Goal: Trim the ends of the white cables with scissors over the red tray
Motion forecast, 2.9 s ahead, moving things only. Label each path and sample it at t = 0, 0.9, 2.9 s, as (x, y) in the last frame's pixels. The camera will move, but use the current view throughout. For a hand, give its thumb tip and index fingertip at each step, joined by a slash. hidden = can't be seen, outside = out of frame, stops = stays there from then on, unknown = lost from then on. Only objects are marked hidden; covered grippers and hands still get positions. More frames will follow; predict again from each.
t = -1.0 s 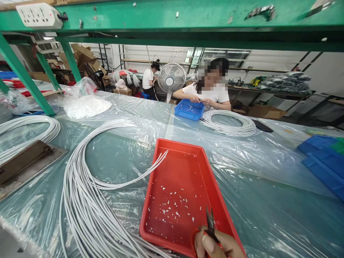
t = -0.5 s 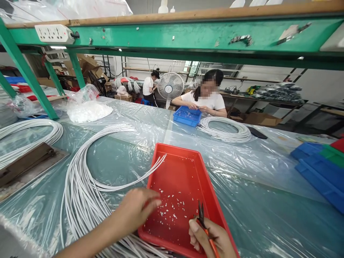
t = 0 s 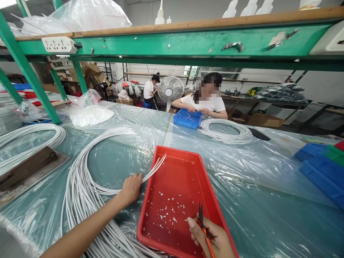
red-handled scissors: (203, 228) (201, 223) (193, 231)
small bunch of white cables: (114, 192) (112, 200) (119, 199)
left hand: (143, 186)/(143, 181) (141, 202)/(150, 193) (167, 212)/(165, 219)
right hand: (187, 220)/(192, 235) (185, 211)/(192, 223) (176, 226)/(178, 240)

